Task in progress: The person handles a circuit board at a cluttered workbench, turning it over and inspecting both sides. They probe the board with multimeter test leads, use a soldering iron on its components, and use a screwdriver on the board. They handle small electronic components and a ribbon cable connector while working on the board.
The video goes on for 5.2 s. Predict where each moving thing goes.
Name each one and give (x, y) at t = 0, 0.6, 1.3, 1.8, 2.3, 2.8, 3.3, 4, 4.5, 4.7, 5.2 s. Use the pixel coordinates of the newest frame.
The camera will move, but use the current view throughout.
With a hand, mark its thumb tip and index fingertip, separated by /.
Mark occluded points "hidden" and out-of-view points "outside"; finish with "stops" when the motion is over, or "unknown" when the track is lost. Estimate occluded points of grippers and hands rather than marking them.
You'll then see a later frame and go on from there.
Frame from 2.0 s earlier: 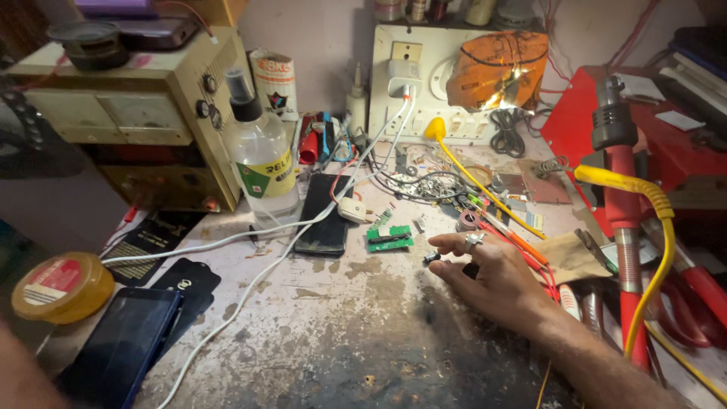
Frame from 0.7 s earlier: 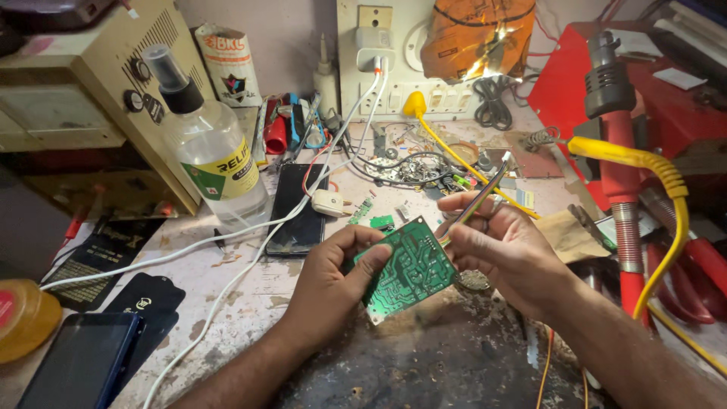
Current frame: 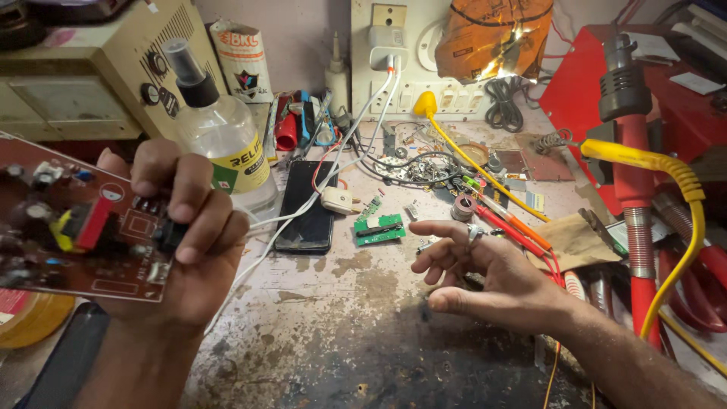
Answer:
green and brown circuit board with ribbon cable: (85, 222) (402, 277) (429, 238) (423, 245) (439, 245) (440, 262) (421, 248) (410, 250) stops
small black cylindrical capacitor: hidden hidden hidden hidden hidden hidden hidden (414, 314) (369, 408) hidden hidden
left hand: (103, 154)/(145, 212) (368, 240)/(367, 256) (418, 257)/(411, 207) (404, 257)/(405, 207) (402, 259)/(400, 239) (405, 284)/(419, 261) (392, 303)/(394, 268) outside/(132, 390) (359, 398)/(346, 329) outside/(389, 361) (299, 397)/(324, 375)
right hand: (433, 304)/(414, 230) (445, 294)/(424, 227) (471, 228)/(466, 185) (460, 269)/(456, 187) (456, 267)/(456, 240) (471, 235)/(462, 226) (476, 205)/(493, 167) (490, 196)/(510, 159) (481, 199)/(483, 180) (479, 200)/(480, 183) (472, 201)/(476, 179)

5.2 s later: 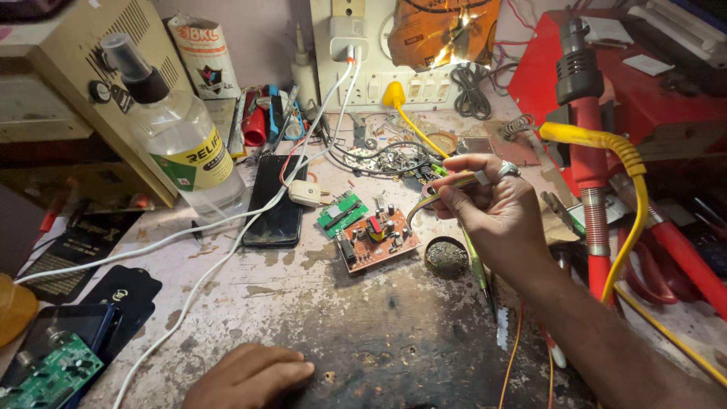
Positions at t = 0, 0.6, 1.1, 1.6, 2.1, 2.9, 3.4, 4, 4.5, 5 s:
green and brown circuit board with ribbon cable: (376, 239) (376, 239) (355, 199) (366, 212) (388, 240) (390, 235) (381, 226) (382, 215) (372, 228) (377, 223)
left hand: (283, 391)/(307, 368) (381, 172)/(378, 165) (400, 247)/(349, 147) (391, 255)/(373, 188) (385, 255)/(391, 222) (372, 250)/(384, 218) (363, 239)/(376, 211) (374, 253)/(352, 194) (362, 256)/(358, 199) (376, 258)/(361, 194)
right hand: (445, 189)/(448, 168) (440, 191)/(445, 170) (500, 182)/(495, 135) (433, 240)/(420, 181) (421, 260)/(418, 194) (422, 250)/(419, 192) (420, 250)/(404, 212) (415, 262)/(425, 234) (416, 259)/(421, 206) (428, 246)/(424, 210)

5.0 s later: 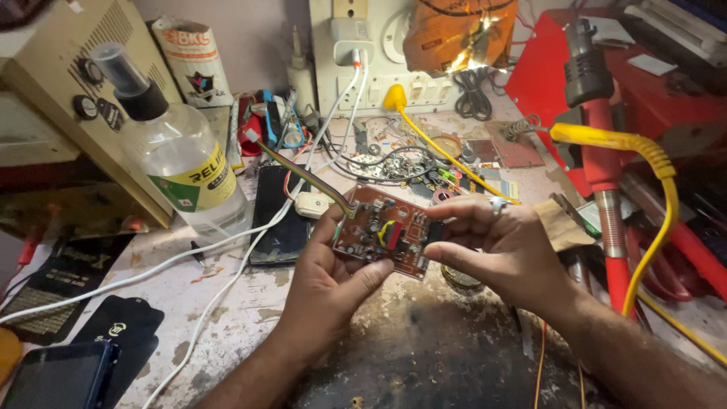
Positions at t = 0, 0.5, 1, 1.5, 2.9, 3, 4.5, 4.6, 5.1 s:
green and brown circuit board with ribbon cable: (384, 232) (383, 235) (400, 228) (406, 244) (396, 259) (396, 259) (395, 257) (391, 251) (408, 189)
red test probe: (485, 221) (485, 221) (485, 221) (485, 221) (310, 217) (316, 221) (318, 230) (310, 227) (315, 231)
orange test probe with indicator light: (506, 222) (506, 222) (506, 222) (506, 222) (491, 224) (489, 260) (428, 275) (431, 276) (501, 308)
left hand: (385, 269)/(364, 202) (377, 251)/(371, 214) (378, 252)/(377, 209) (392, 284)/(420, 258) (359, 224)/(353, 217) (354, 227)/(352, 223) (360, 238)/(355, 242) (350, 223)/(348, 227) (351, 224)/(356, 225)
right hand: (435, 252)/(428, 216) (436, 263)/(432, 220) (438, 258)/(432, 209) (523, 236)/(530, 222) (481, 195)/(457, 179) (450, 236)/(447, 198) (409, 304)/(398, 246) (417, 285)/(408, 248) (435, 218)/(463, 217)

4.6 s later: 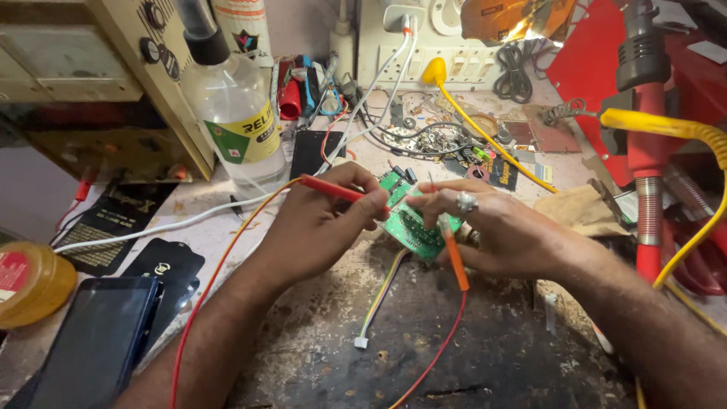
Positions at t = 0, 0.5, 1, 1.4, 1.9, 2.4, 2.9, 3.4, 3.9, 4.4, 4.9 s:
green and brown circuit board with ribbon cable: (416, 225) (447, 160) (254, 208) (428, 228) (424, 251) (417, 251) (417, 251) (417, 251) (417, 251) (420, 249) (426, 231)
red test probe: (341, 193) (342, 200) (317, 193) (296, 187) (352, 226) (339, 229) (338, 230) (342, 231) (342, 230) (348, 233) (356, 231)
orange test probe with indicator light: (453, 252) (530, 281) (375, 347) (488, 319) (512, 293) (492, 265) (504, 262) (483, 260) (485, 260) (485, 284) (506, 263)
left hand: (381, 193)/(376, 198) (378, 196)/(381, 198) (394, 225)/(399, 226) (338, 173)/(340, 182) (386, 241)/(382, 230) (378, 244)/(373, 236) (380, 249)/(376, 239) (380, 250)/(377, 241) (380, 248)/(376, 239) (386, 244)/(385, 236) (390, 242)/(387, 236)
right hand: (438, 261)/(432, 224) (470, 191)/(500, 191) (294, 249)/(320, 259) (439, 262)/(457, 269) (450, 270)/(440, 248) (440, 260)/(436, 244) (450, 263)/(444, 246) (437, 264)/(431, 250) (438, 263)/(434, 249) (436, 284)/(436, 250) (461, 261)/(454, 242)

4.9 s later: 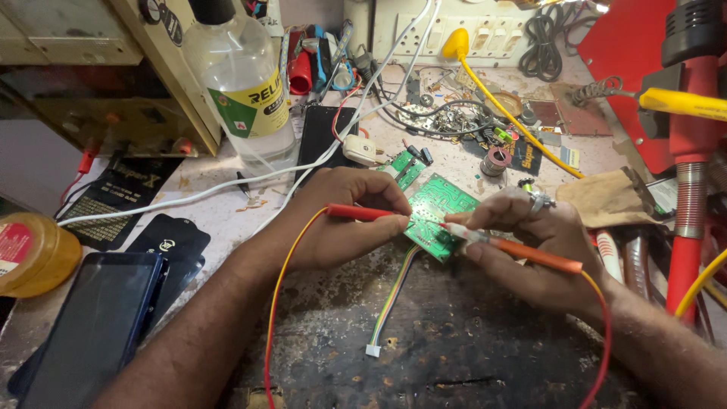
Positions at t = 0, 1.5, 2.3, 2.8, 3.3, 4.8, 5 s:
green and brown circuit board with ribbon cable: (440, 216) (442, 210) (454, 213) (447, 209) (441, 220) (439, 218) (458, 196)
red test probe: (366, 214) (362, 203) (354, 183) (333, 169) (367, 201) (363, 195) (358, 192)
orange test probe with indicator light: (523, 251) (510, 277) (549, 209) (533, 270) (499, 279) (500, 235) (517, 222)
left hand: (402, 226)/(399, 219) (406, 212)/(405, 207) (407, 165)/(417, 160) (390, 150)/(395, 151) (416, 198)/(403, 209) (412, 204)/(404, 206) (410, 201)/(404, 203)
right hand: (474, 248)/(468, 228) (460, 253)/(456, 222) (507, 200)/(511, 176) (480, 229)/(490, 214) (460, 271)/(452, 246) (444, 273)/(475, 191) (451, 255)/(494, 177)

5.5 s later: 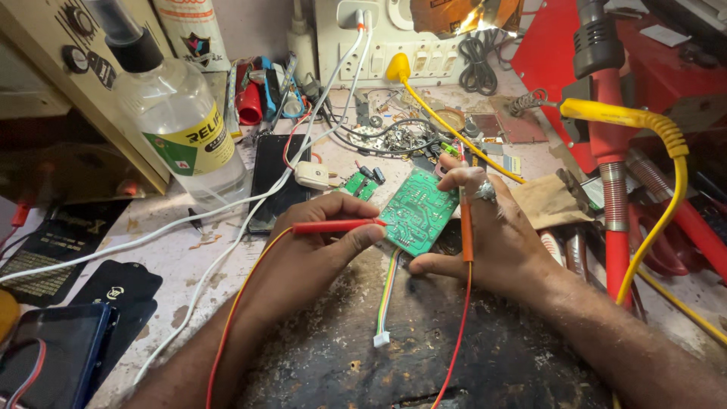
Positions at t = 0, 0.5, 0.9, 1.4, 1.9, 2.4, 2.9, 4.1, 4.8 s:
green and brown circuit board with ribbon cable: (418, 212) (409, 221) (409, 221) (409, 223) (445, 178) (445, 177) (411, 233) stops
red test probe: (335, 226) (337, 228) (320, 220) (313, 218) (301, 206) (307, 211) (341, 232) stops
orange test probe with indicator light: (466, 223) (468, 226) (524, 208) (492, 226) (531, 189) (534, 184) (473, 245) (488, 252) (488, 250)
left hand: (378, 230)/(374, 219) (380, 230)/(375, 222) (368, 216)/(363, 210) (365, 207)/(363, 209) (339, 181)/(351, 186) (350, 184)/(357, 186) (382, 240)/(374, 231) (384, 252)/(384, 246) (384, 250)/(383, 244)
right hand: (416, 272)/(450, 179) (420, 253)/(445, 176) (474, 194)/(461, 182) (437, 243)/(434, 192) (479, 170)/(463, 168) (487, 175)/(466, 158) (423, 286)/(430, 211) (452, 258)/(444, 246) (452, 259)/(444, 246)

